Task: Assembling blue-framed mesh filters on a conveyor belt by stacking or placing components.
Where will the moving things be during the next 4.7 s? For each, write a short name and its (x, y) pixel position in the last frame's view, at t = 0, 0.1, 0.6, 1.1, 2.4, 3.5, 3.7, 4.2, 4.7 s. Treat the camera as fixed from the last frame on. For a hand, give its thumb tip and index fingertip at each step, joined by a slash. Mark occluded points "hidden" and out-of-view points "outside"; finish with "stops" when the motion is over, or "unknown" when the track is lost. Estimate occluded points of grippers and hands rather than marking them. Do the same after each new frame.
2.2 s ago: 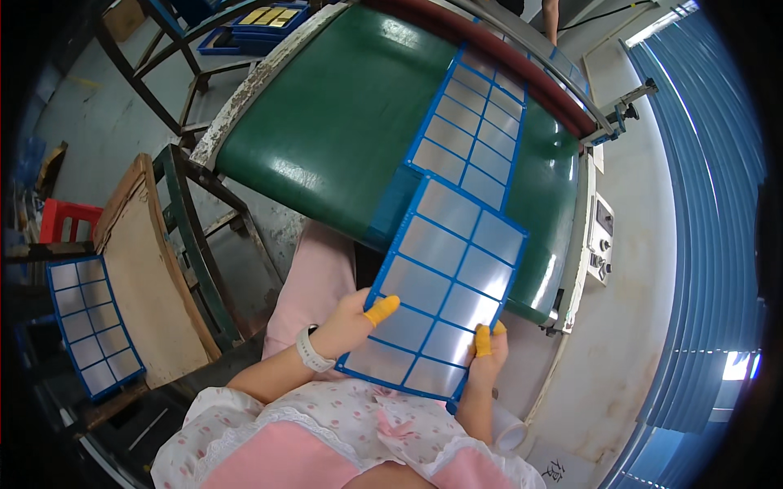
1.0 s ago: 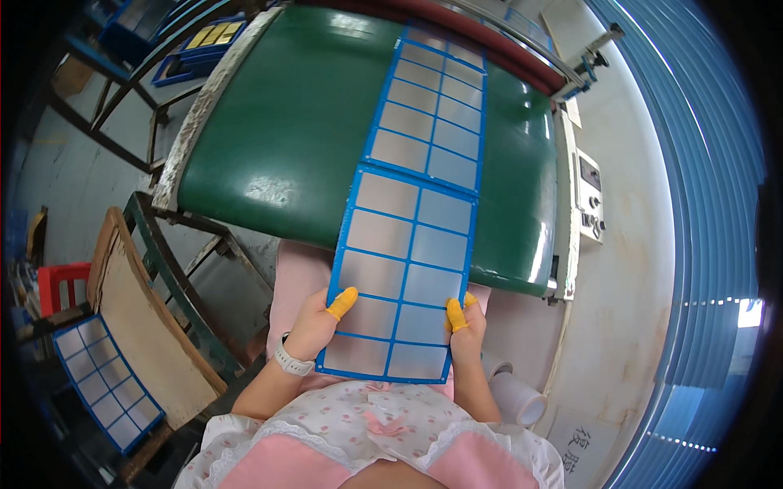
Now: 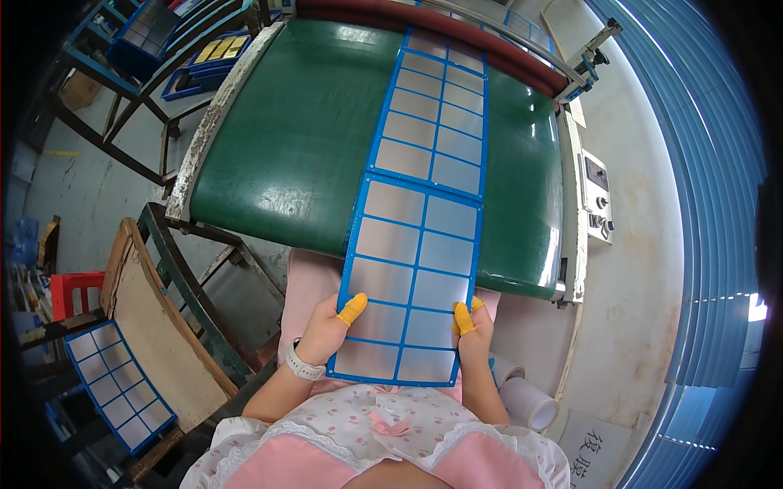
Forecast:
blue-framed silver grid panel: (414, 278) (414, 277) (408, 279) (402, 277) (418, 282) (391, 269) (391, 270) (390, 271) (398, 282)
left hand: (355, 311)/(365, 305) (355, 310)/(365, 305) (356, 303)/(362, 301) (343, 295)/(350, 296) (326, 277)/(330, 285) (310, 278)/(318, 279) (310, 277)/(316, 277) (314, 277)/(320, 282) (325, 285)/(332, 284)
right hand: (462, 306)/(460, 298) (461, 305)/(459, 298) (457, 305)/(454, 297) (446, 307)/(444, 302) (436, 376)/(430, 380) (446, 297)/(455, 293) (450, 286)/(457, 285) (454, 279)/(458, 276) (458, 301)/(461, 292)

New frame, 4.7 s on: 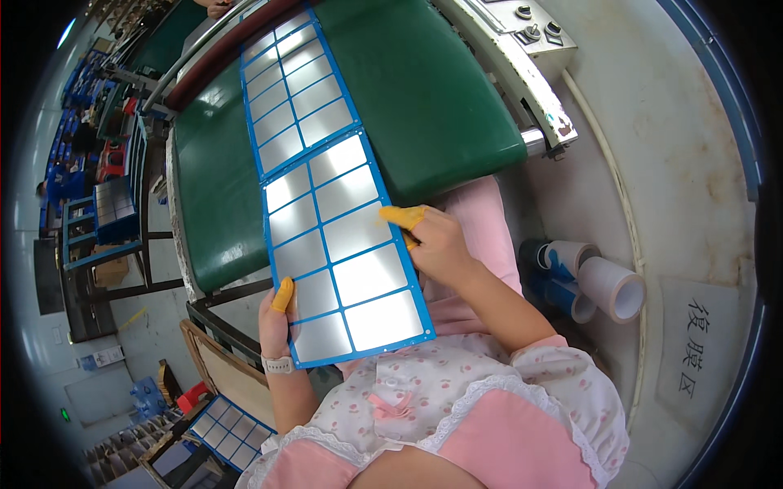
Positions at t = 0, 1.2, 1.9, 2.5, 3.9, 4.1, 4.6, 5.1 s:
blue-framed silver grid panel: (328, 251) (323, 209) (316, 187) (309, 168) (270, 130) stops
blue-framed silver grid panel: (232, 435) (232, 435) (232, 435) (232, 435) (238, 433) (240, 432) (204, 439) (366, 257)
left hand: (284, 286)/(297, 281) (294, 293)/(311, 300) (288, 269)/(306, 279) (207, 334)/(209, 323) (230, 443)/(231, 451) (225, 446)/(226, 455) (208, 470)/(201, 471) (309, 293)/(312, 290)
right hand: (400, 231)/(397, 221) (407, 269)/(415, 281) (370, 286)/(362, 285) (366, 268)/(360, 265) (327, 258)/(325, 239) (337, 267)/(339, 253) (345, 305)/(338, 296) (411, 273)/(416, 226)

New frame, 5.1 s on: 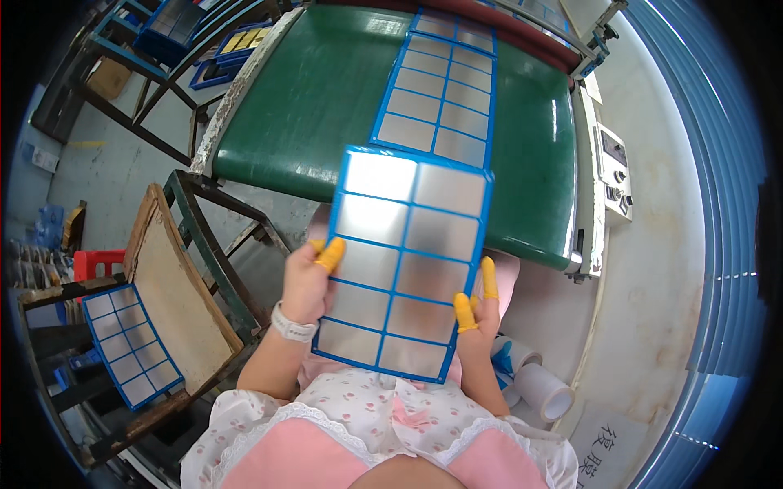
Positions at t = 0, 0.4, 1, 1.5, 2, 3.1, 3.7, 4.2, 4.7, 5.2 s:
blue-framed silver grid panel: (401, 257) (413, 242) (425, 215) (430, 202) (438, 187) (403, 161) (407, 152) (422, 148) (430, 139) (444, 108)
left hand: (338, 253)/(342, 253) (356, 232)/(361, 233) (349, 235)/(356, 242) (344, 256)/(348, 273) (346, 237)/(353, 251) (378, 241)/(388, 245) (335, 227)/(343, 248) (125, 373)/(122, 379) (120, 363)/(123, 375) (114, 360)/(108, 359)
right hand: (460, 298)/(484, 265) (469, 272)/(485, 246) (467, 249)/(486, 224) (455, 284)/(458, 280) (448, 281)/(440, 292) (487, 242)/(479, 256) (454, 173)/(461, 162) (482, 174)/(482, 158) (514, 206)/(513, 187) (495, 232)/(499, 217)

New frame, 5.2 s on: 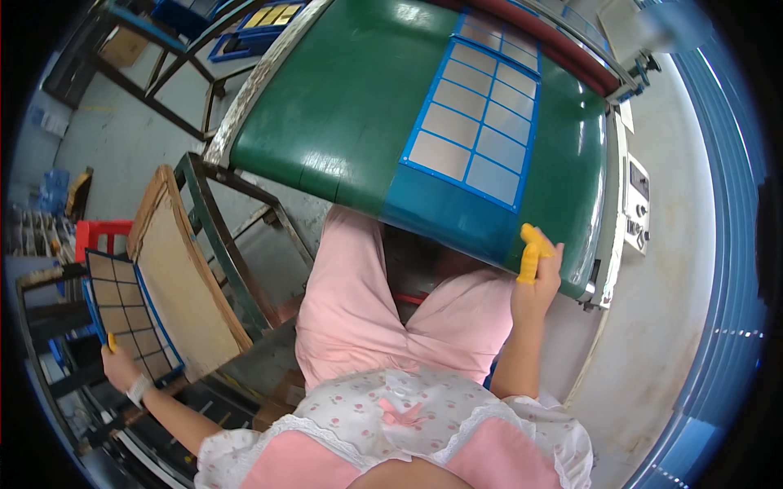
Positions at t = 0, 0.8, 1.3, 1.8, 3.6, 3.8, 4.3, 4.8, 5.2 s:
blue-framed silver grid panel: (130, 314) (437, 259) (443, 242) (443, 228) (463, 196) (465, 191) (468, 168) stops
blue-framed silver grid panel: hidden (150, 342) (150, 342) (150, 342) (153, 341) (155, 338) (137, 338) (422, 312) (439, 311)
left hand: (111, 344)/(106, 343) (363, 274)/(367, 278) (374, 264)/(380, 266) (372, 249)/(384, 245) (139, 380)/(136, 390) (139, 373)/(134, 382) (149, 410)/(143, 404) (368, 330)/(371, 330) (384, 329)/(388, 329)
right hand: (527, 247)/(532, 232) (479, 303)/(502, 279) (484, 283)/(501, 262) (474, 315)/(473, 314) (508, 281)/(494, 285) (483, 243)/(496, 221) (449, 289)/(454, 272) (469, 320)/(488, 294) (477, 318)/(495, 299)

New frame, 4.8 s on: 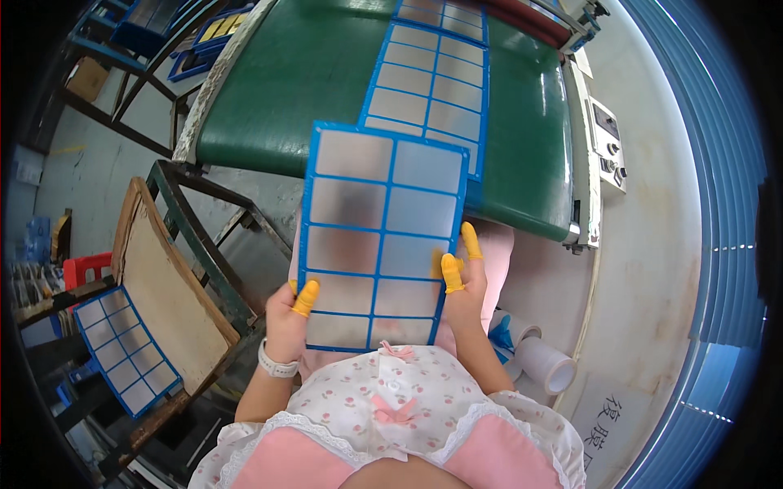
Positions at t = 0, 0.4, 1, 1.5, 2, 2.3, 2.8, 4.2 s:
blue-framed silver grid panel: (382, 238) (405, 247) (409, 229) (406, 217) (410, 209) (407, 204) (406, 198) (402, 168)
left hand: (316, 287)/(319, 288) (337, 289)/(343, 289) (349, 275)/(353, 275) (358, 253)/(358, 264) (364, 246)/(370, 244) (368, 236)/(368, 245) (392, 274)/(394, 295) (386, 282)/(378, 298)
right hand: (446, 260)/(466, 227) (454, 266)/(473, 242) (468, 247)/(473, 226) (473, 234)/(480, 213) (475, 276)/(471, 280) (479, 260)/(474, 273) (489, 242)/(481, 248) (448, 233)/(431, 198)

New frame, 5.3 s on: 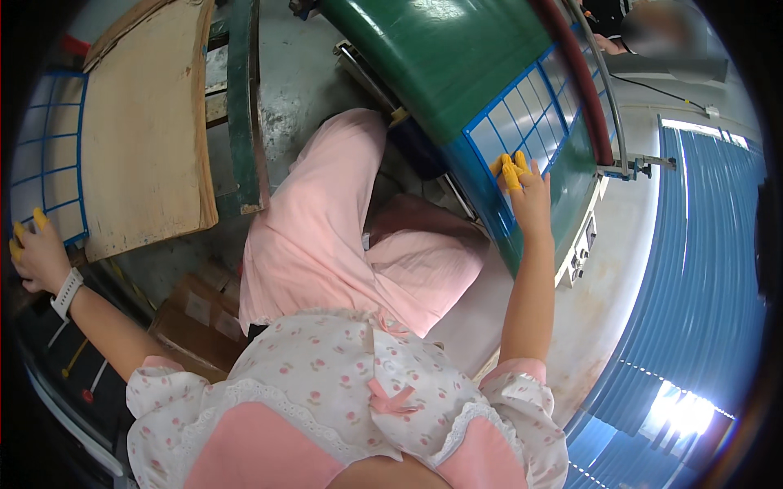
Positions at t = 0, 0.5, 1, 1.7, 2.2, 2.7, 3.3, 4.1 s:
blue-framed silver grid panel: (520, 134) (534, 133) (553, 125) stops
blue-framed silver grid panel: (47, 159) (47, 159) (47, 159) (47, 159) (47, 159) (47, 159) (37, 192) (49, 164)
right hand: (511, 179)/(512, 178) (538, 183)/(543, 177) (553, 234)/(544, 222) (549, 227)/(541, 211) (516, 217)/(532, 209) (520, 189)/(534, 182) (545, 162)/(556, 153) (534, 222)/(540, 216)

